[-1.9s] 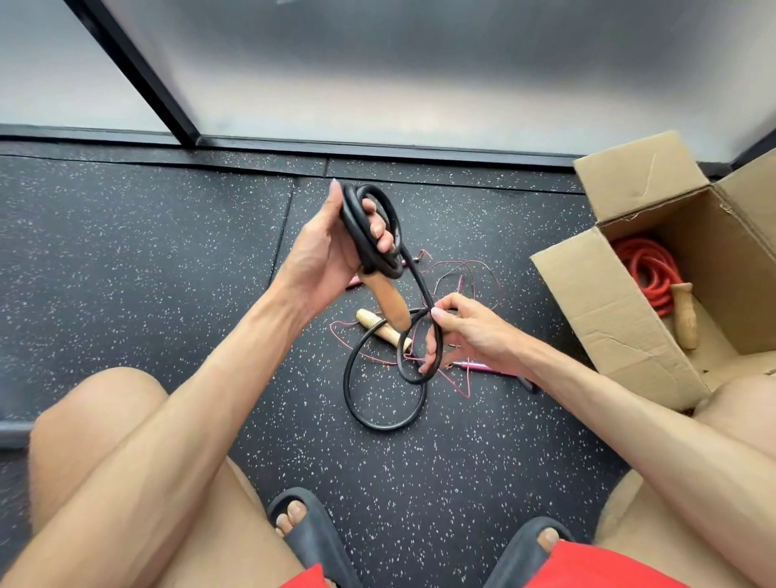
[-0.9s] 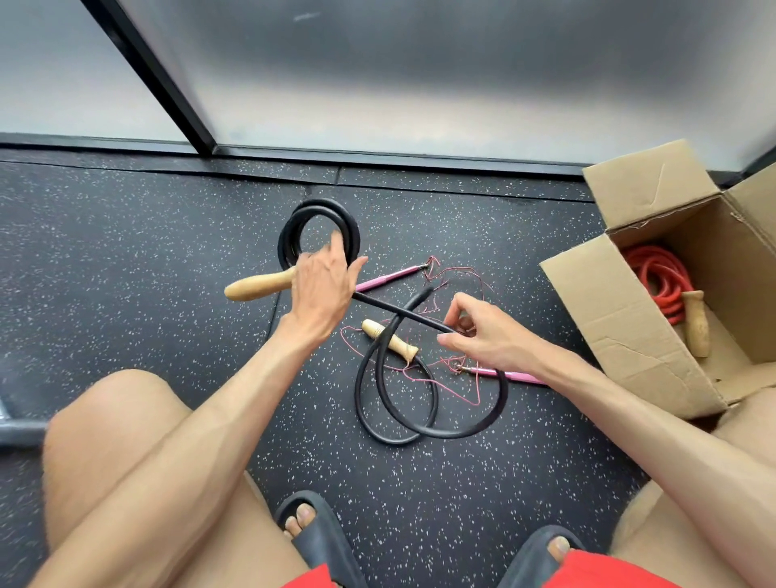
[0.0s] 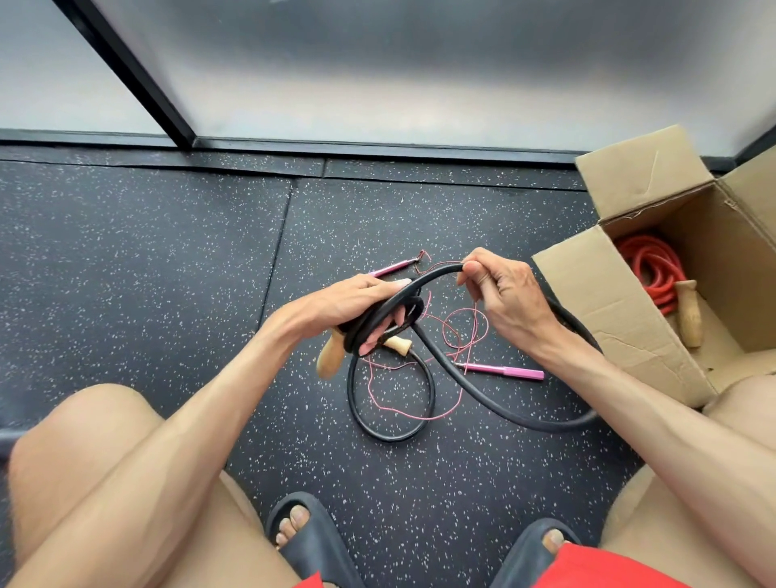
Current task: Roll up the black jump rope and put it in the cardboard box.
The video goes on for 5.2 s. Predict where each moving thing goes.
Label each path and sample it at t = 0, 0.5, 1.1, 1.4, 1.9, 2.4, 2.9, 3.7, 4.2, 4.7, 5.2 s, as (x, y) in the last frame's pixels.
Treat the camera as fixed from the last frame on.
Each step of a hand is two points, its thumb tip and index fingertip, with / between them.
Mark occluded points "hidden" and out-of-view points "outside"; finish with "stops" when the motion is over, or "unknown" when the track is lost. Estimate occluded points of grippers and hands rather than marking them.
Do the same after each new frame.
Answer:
black jump rope with wooden handles: (383, 313) (398, 308) (382, 286) (368, 270) (360, 253) (366, 269) (385, 334) (349, 270) (329, 257) (380, 281) (402, 300)
thin pink jump rope: (446, 333) (446, 333) (446, 333) (446, 333) (446, 333) (446, 333) (446, 333) (469, 300) (463, 304) (464, 352) (464, 352)
left hand: (411, 282)/(400, 325) (392, 244)/(400, 299) (333, 202)/(365, 236) (324, 198)/(352, 226) (388, 238)/(362, 240) (386, 285)/(354, 273) (419, 359)/(383, 353) (334, 235)/(325, 250) (302, 210)/(292, 224) (377, 254)/(367, 273) (404, 250)/(403, 299)
right hand: (468, 259)/(461, 283) (440, 260)/(438, 304) (419, 342)/(431, 343) (412, 375)/(420, 360) (426, 387)/(429, 368) (445, 338)/(448, 344) (446, 324)/(454, 313) (524, 271)/(524, 281) (518, 278)/(511, 280) (471, 252)/(493, 199) (453, 260)/(445, 252)

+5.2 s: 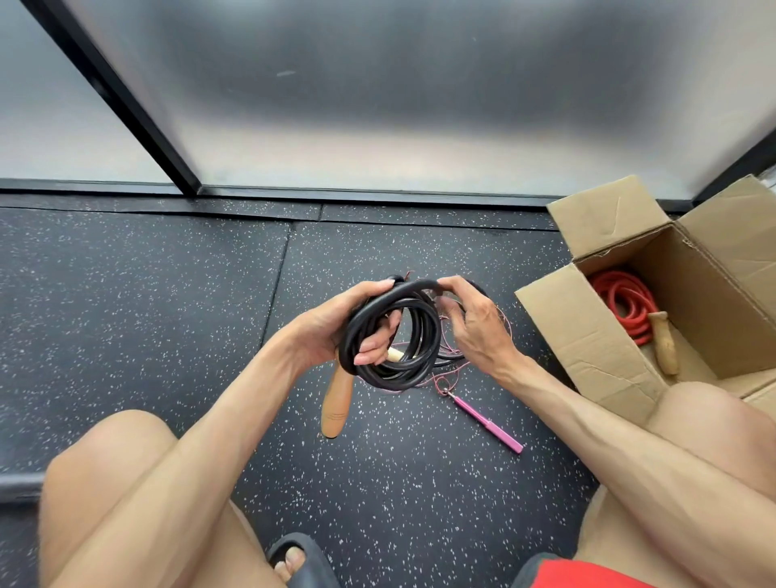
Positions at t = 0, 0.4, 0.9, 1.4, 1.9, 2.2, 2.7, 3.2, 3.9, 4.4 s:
black jump rope with wooden handles: (395, 335) (400, 330) (389, 297) (364, 285) (314, 249) (302, 239) (324, 275) (359, 361) (389, 359) (386, 290)
left hand: (396, 291)/(396, 334) (386, 267)/(410, 338) (359, 237)/(383, 279) (360, 233)/(370, 266) (337, 232)/(323, 248) (330, 231)/(309, 246) (359, 280)/(325, 288) (394, 344)/(365, 354) (410, 296)/(401, 369) (365, 238)/(384, 281)
right hand: (441, 298)/(433, 290) (456, 273)/(447, 293) (410, 329)/(410, 352) (404, 339)/(414, 360) (412, 373)/(422, 367) (412, 379)/(428, 374) (436, 342)/(450, 356) (441, 352)/(459, 342) (458, 292)/(458, 305) (434, 306)/(428, 343)

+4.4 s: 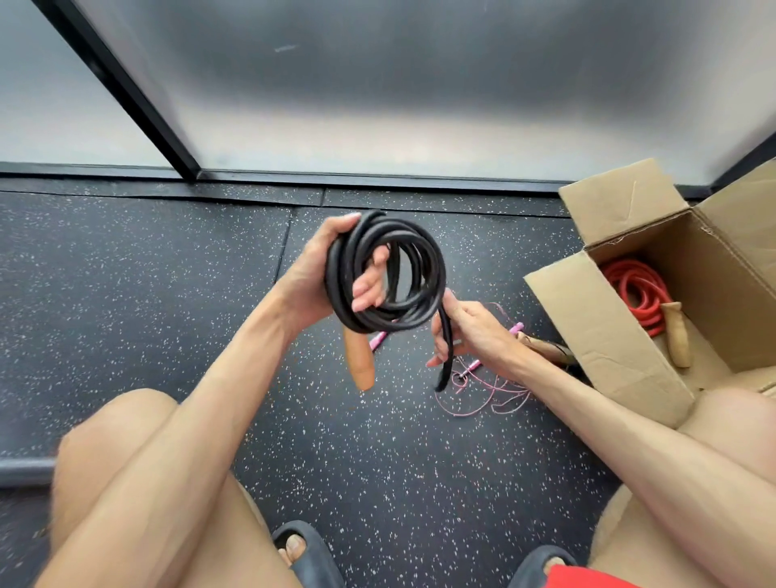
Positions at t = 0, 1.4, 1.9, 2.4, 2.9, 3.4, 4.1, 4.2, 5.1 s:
black jump rope with wooden handles: (388, 276) (372, 325) (389, 345) (379, 341) (391, 349) (399, 294) (404, 281) (402, 278) (408, 293)
thin pink jump rope: (479, 382) (479, 382) (479, 382) (479, 382) (479, 382) (479, 382) (442, 351) (446, 348) (477, 388)
left hand: (366, 221)/(386, 267) (402, 302)/(371, 331) (406, 288)/(396, 354) (398, 283)/(389, 346) (406, 295)/(398, 348) (379, 245)/(402, 285) (376, 226)/(404, 265) (367, 220)/(399, 257) (379, 231)/(407, 275)
right hand: (439, 293)/(432, 332) (425, 300)/(428, 306) (445, 269)/(452, 283) (434, 290)/(450, 283) (445, 270)/(442, 298) (418, 324)/(417, 322) (437, 339)/(445, 330) (444, 334)/(447, 330) (436, 342)/(436, 342)

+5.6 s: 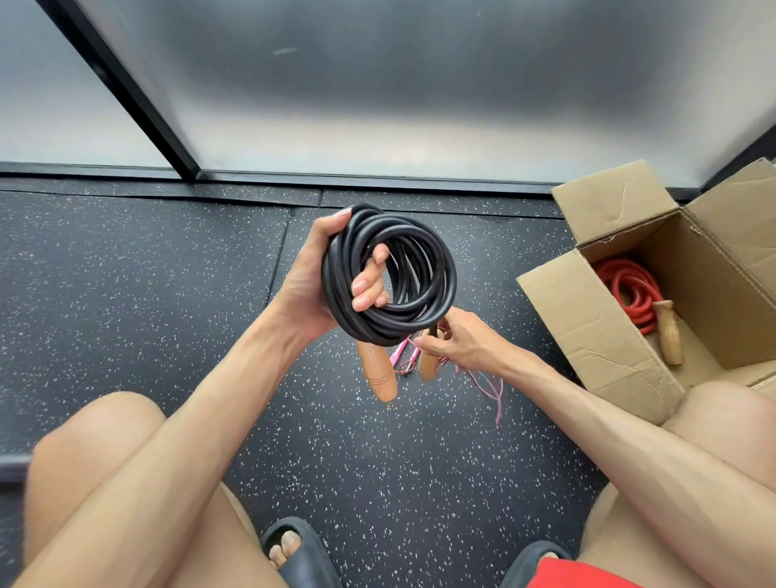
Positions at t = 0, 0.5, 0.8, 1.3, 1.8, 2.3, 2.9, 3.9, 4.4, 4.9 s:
black jump rope with wooden handles: (389, 279) (362, 264) (362, 262) (367, 265) (359, 252) (372, 273) (372, 285) (383, 271) (448, 263) (626, 216)
thin pink jump rope: (467, 373) (455, 368) (454, 368) (454, 369) (440, 343) (445, 316) (508, 372) stops
left hand: (357, 216)/(385, 263) (323, 203)/(356, 245) (322, 200)/(355, 244) (327, 202)/(358, 247) (318, 200)/(351, 241) (349, 221)/(369, 270) (365, 232)/(376, 280) (386, 228)/(400, 266) (460, 248)/(483, 266) (644, 182)/(624, 215)
right hand: (414, 342)/(431, 336) (409, 330)/(427, 321) (411, 325)/(431, 314) (412, 325)/(423, 334) (427, 286)/(435, 299) (463, 250)/(490, 250) (468, 267)/(482, 258) (403, 336)/(408, 285) (451, 289)/(460, 280) (642, 238)/(631, 248)

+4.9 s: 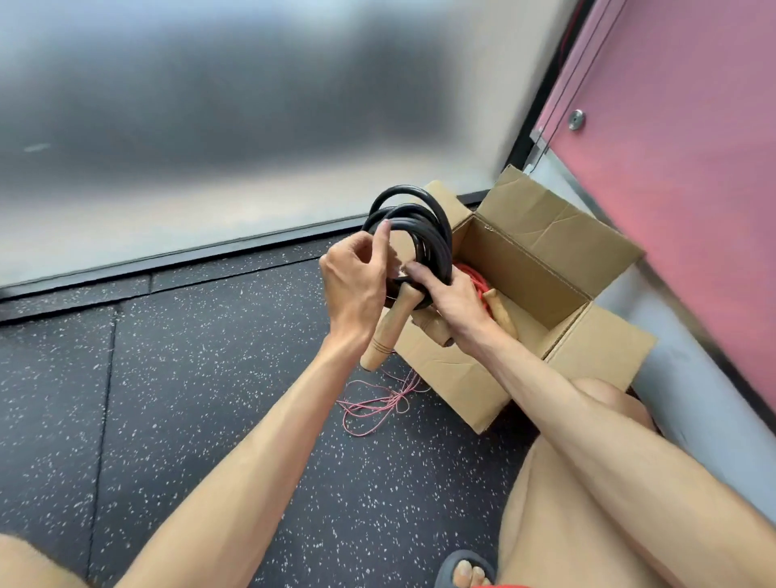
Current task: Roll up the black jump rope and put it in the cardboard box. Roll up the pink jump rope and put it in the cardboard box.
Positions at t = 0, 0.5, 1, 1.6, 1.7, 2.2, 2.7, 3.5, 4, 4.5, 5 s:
black jump rope with wooden handles: (410, 242) (510, 272) (510, 317) stops
thin pink jump rope: (378, 404) (378, 404) (378, 404) (378, 404) (378, 404) (372, 398) (360, 390) (288, 375) (315, 385) (314, 388) (292, 391)
left hand: (384, 225)/(386, 253) (494, 249)/(474, 250) (494, 317)/(489, 304) (428, 316)/(428, 312) (394, 326)/(398, 319) (276, 416)/(273, 411) (260, 418)/(253, 409) (233, 348)/(230, 323) (213, 353)/(239, 352) (222, 386)/(242, 392) (226, 343)/(230, 348)
right hand: (414, 265)/(414, 273) (513, 270)/(501, 286) (505, 326)/(488, 338) (476, 316)/(480, 320) (452, 317)/(451, 312) (317, 410)/(315, 405) (288, 406)/(300, 416) (243, 317)/(247, 333) (269, 343)/(281, 347) (256, 330)/(280, 342) (248, 330)/(248, 335)

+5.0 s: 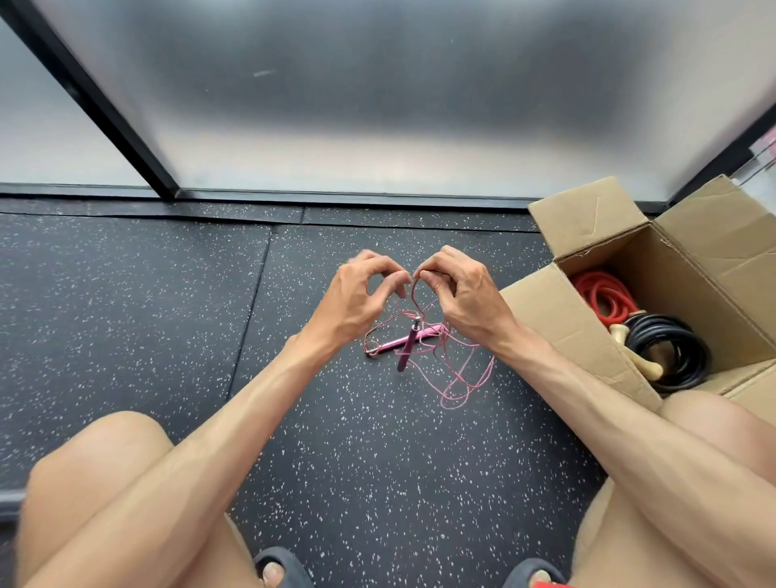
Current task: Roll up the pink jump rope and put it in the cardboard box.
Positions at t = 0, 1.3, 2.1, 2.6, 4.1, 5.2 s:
thin pink jump rope: (432, 344) (396, 376) (410, 329) (411, 340) (410, 325) (411, 317)
left hand: (406, 278)/(406, 284) (298, 211)/(316, 206) (384, 263)/(379, 314) (361, 230)/(380, 239) (358, 238)/(346, 264) (336, 238)/(356, 250)
right hand: (424, 273)/(422, 278) (377, 353)/(384, 369) (435, 260)/(440, 270) (416, 299)/(414, 319) (436, 301)/(434, 306) (432, 283)/(424, 290)

